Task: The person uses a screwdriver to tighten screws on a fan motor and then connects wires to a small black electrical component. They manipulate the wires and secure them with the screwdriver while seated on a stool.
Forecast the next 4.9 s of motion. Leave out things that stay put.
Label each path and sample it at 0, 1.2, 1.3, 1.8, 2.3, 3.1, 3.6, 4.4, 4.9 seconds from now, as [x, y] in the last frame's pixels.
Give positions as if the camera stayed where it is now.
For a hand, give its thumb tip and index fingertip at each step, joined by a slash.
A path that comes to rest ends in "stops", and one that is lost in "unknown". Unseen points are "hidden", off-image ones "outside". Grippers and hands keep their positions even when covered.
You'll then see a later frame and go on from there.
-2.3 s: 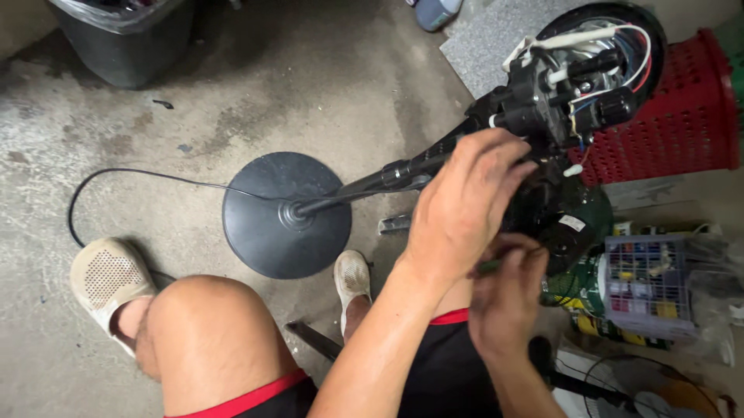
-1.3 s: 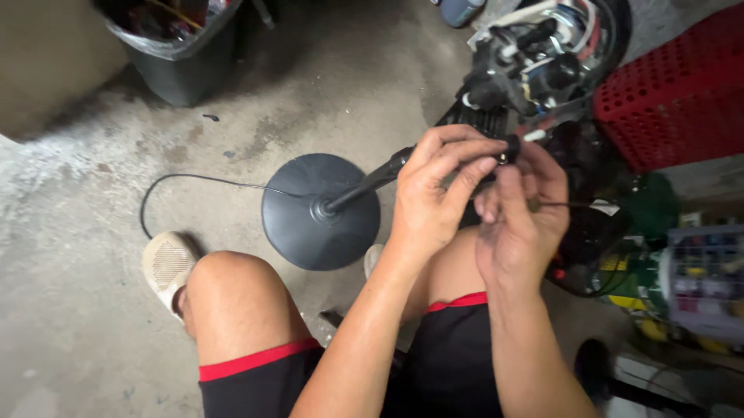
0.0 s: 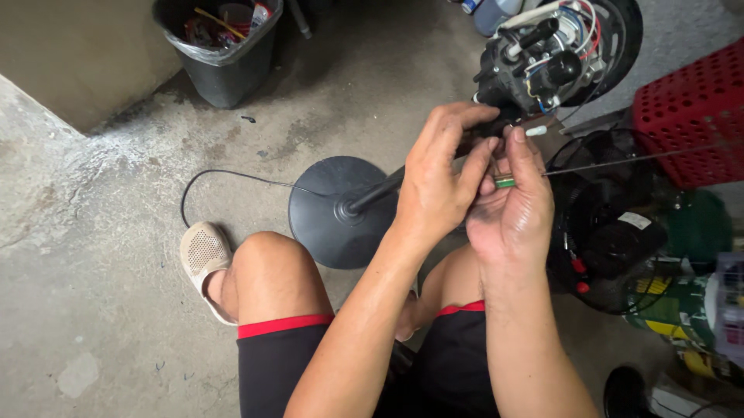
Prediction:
black pedestal fan with exposed motor: [537, 64] [537, 64] [537, 64] [529, 64] [522, 79] [511, 108] [507, 78] [507, 78] [514, 69]
long green-handled screwdriver: [552, 173] [573, 178] [575, 178] [563, 183] [507, 190] [542, 157] [539, 174] [547, 166] [555, 170]
small black capacitor with red wires: [498, 123] [509, 136] [509, 136] [497, 131] [470, 126] [490, 121] [486, 130] [487, 135] [492, 130]
left hand: [492, 145]/[490, 114] [505, 153]/[499, 128] [507, 152]/[502, 126] [503, 152]/[494, 112] [486, 119]/[484, 105] [479, 111]/[465, 97] [473, 127]/[469, 111] [465, 133]/[459, 118] [484, 118]/[475, 98]
right hand: [523, 135]/[513, 134] [540, 141]/[530, 140] [541, 143]/[532, 141] [530, 163]/[520, 135] [504, 152]/[498, 119] [520, 145]/[498, 116] [508, 171]/[495, 129] [507, 149]/[503, 142] [491, 142]/[505, 142]

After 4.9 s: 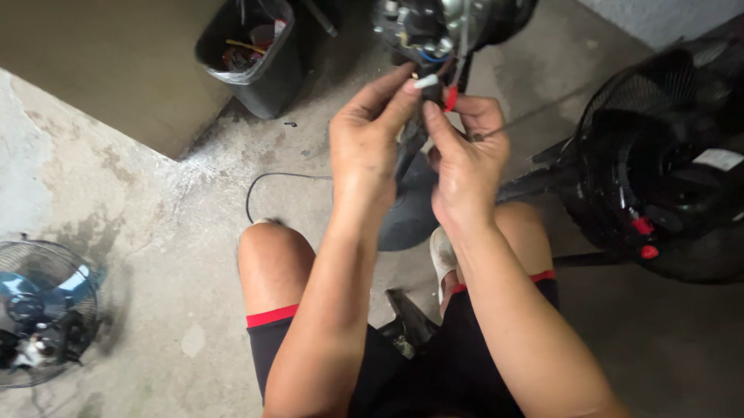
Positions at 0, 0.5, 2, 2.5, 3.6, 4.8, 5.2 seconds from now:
black pedestal fan with exposed motor: [436, 26] [454, 5] [429, 15] [416, 15] [414, 19] [420, 11] [413, 9]
long green-handled screwdriver: [511, 123] [518, 139] hidden hidden hidden [448, 112] [412, 179]
small black capacitor with red wires: [431, 95] [438, 90] [449, 94] [435, 90] [435, 91] [441, 89] [424, 85]
left hand: [414, 85]/[412, 65] [438, 97]/[426, 66] [425, 104]/[429, 71] [396, 104]/[415, 70] [400, 105]/[416, 70] [423, 97]/[421, 65] [409, 93]/[408, 65]
right hand: [433, 107]/[450, 104] [437, 115]/[453, 108] [423, 190]/[423, 177] [411, 207]/[408, 195] [419, 199]/[418, 183] [408, 187]/[410, 166] [418, 174]/[415, 160]

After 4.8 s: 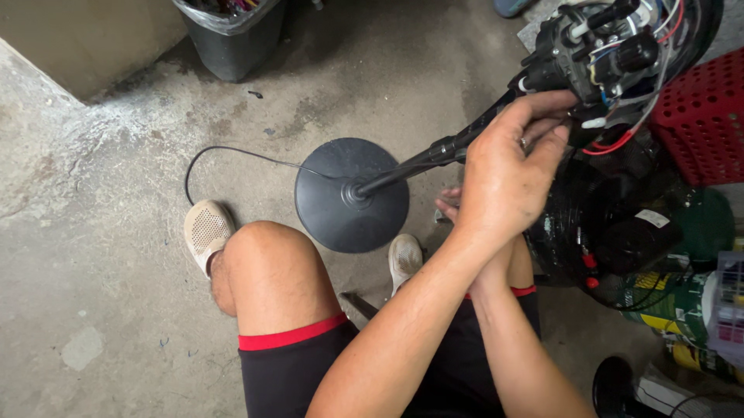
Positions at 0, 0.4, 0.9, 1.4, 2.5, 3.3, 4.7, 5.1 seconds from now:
black pedestal fan with exposed motor: [593, 49] [594, 46] [604, 40] [600, 44] [569, 74] [562, 80] [567, 95] [562, 91]
long green-handled screwdriver: [525, 142] [458, 195] [464, 186] [454, 186] [439, 183] [424, 176] stops
small black capacitor with red wires: [585, 128] [574, 120] [584, 119] [582, 123] [528, 133] [509, 126] [522, 129] [522, 124]
left hand: [561, 129]/[566, 98] [550, 122]/[560, 95] [554, 122]/[564, 89] [549, 128]/[565, 96] [531, 140]/[507, 106] [518, 126]/[501, 98] [540, 144]/[511, 107] [546, 139]/[505, 103]
right hand: [464, 204]/[463, 182] [470, 192]/[463, 177] [475, 189]/[463, 181] [460, 189]/[449, 179] [444, 198]/[432, 175] [426, 193]/[421, 183] stops

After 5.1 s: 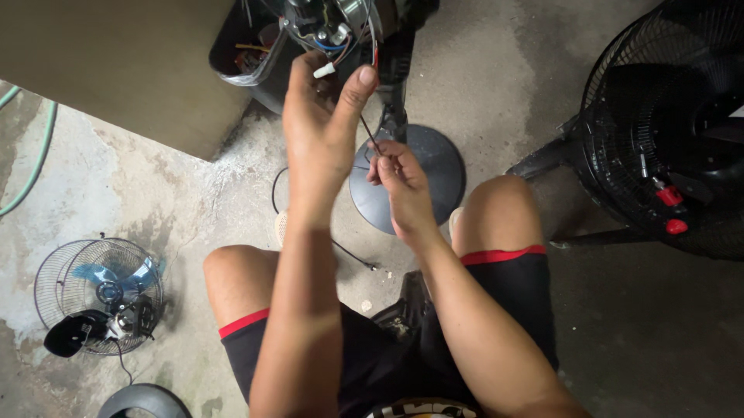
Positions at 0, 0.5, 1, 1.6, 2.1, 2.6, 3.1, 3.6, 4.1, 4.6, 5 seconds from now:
black pedestal fan with exposed motor: [349, 16] [350, 27] [366, 36] [351, 43] [344, 42] [333, 26] stops
long green-handled screwdriver: [375, 145] [380, 152] [372, 144] [379, 140] [378, 141] [377, 132] [378, 133] [375, 130] [375, 124] [378, 129] [378, 123]
small black capacitor with red wires: [351, 67] [346, 70] [348, 70] [336, 79] [337, 77] [331, 74] [344, 77] [339, 74] [339, 74] [340, 71] [326, 74]
left hand: [370, 72]/[342, 51] [365, 67]/[336, 47] [336, 72]/[326, 44] [332, 88]/[306, 67] [345, 89]/[309, 56] [333, 94]/[336, 80] [346, 75]/[323, 56] [321, 71]/[306, 54] [386, 86]/[335, 75] [332, 85]/[317, 81] [306, 70]/[299, 51]
right hand: [381, 160]/[373, 149] [379, 162]/[372, 151] [374, 160]/[369, 147] [378, 157]/[379, 141] [374, 159]/[381, 143] [376, 150]/[382, 137] [378, 150]/[383, 137] [376, 148]/[381, 138] [374, 151]/[382, 133] [378, 147]/[383, 137] [381, 144]/[381, 131]

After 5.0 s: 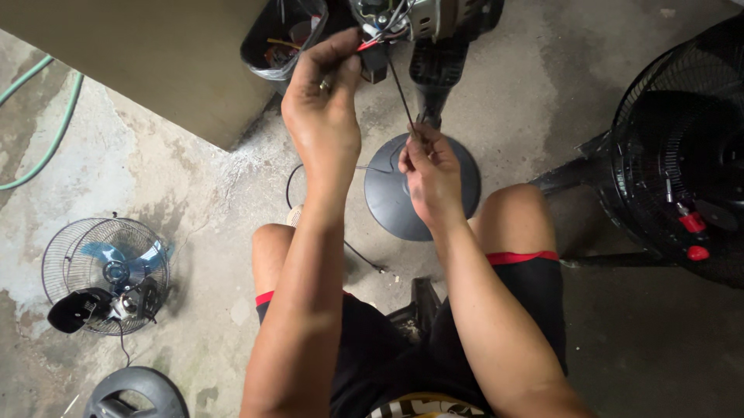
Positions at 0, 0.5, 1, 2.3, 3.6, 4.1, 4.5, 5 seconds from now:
black pedestal fan with exposed motor: [421, 16] [421, 16] [421, 16] [436, 30] [407, 0] [363, 49] [361, 44] [370, 15]
long green-handled screwdriver: [410, 121] [409, 122] [410, 124] [417, 123] [722, 172] [691, 164] stops
small black capacitor with red wires: [374, 65] [379, 64] [379, 71] [390, 64] [411, 123] stops
black plastic motor cover with white label: [728, 165] [728, 165] [728, 165] [728, 165] [728, 165] outside outside [476, 127]
left hand: [353, 59]/[349, 40] [359, 59]/[363, 33] [374, 55]/[364, 31] [394, 80]/[358, 29] [414, 113]/[401, 57] [415, 135]/[401, 123] [415, 95]/[351, 72] [352, 109]/[300, 43]
right hand: [412, 142]/[412, 129] [421, 145]/[414, 142] [419, 144]/[416, 141] [440, 133]/[417, 153] [681, 186]/[698, 189] [703, 186]/outside outside [524, 168]/[504, 129]

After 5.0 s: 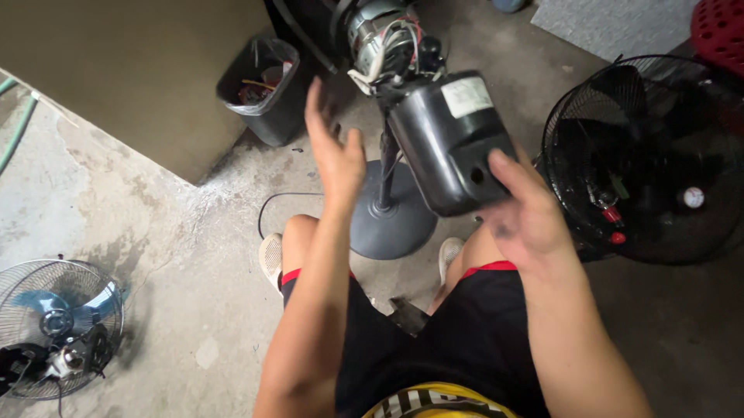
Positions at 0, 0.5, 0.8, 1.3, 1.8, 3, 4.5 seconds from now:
long green-handled screwdriver: [607, 165] [607, 165] [607, 165] [607, 165] [607, 165] hidden [588, 195]
small black capacitor with red wires: [438, 110] [438, 110] [438, 110] [438, 110] [438, 110] [450, 78] [434, 93]
black plastic motor cover with white label: [456, 142] [462, 126] [482, 186] [637, 158] [654, 167] [603, 148] [603, 148]
left hand: [355, 133]/[317, 81] [336, 114]/[328, 44] [359, 179]/[359, 161] [387, 173]/[375, 159] [420, 124]/[396, 108] [403, 116]/[394, 96] [394, 117]/[366, 109]
right hand: [501, 156]/[482, 134] [505, 130]/[491, 111] [515, 188]/[499, 167] [635, 177]/[677, 176] [657, 178]/[689, 175] [429, 87]/[412, 84] [588, 202]/[597, 197]

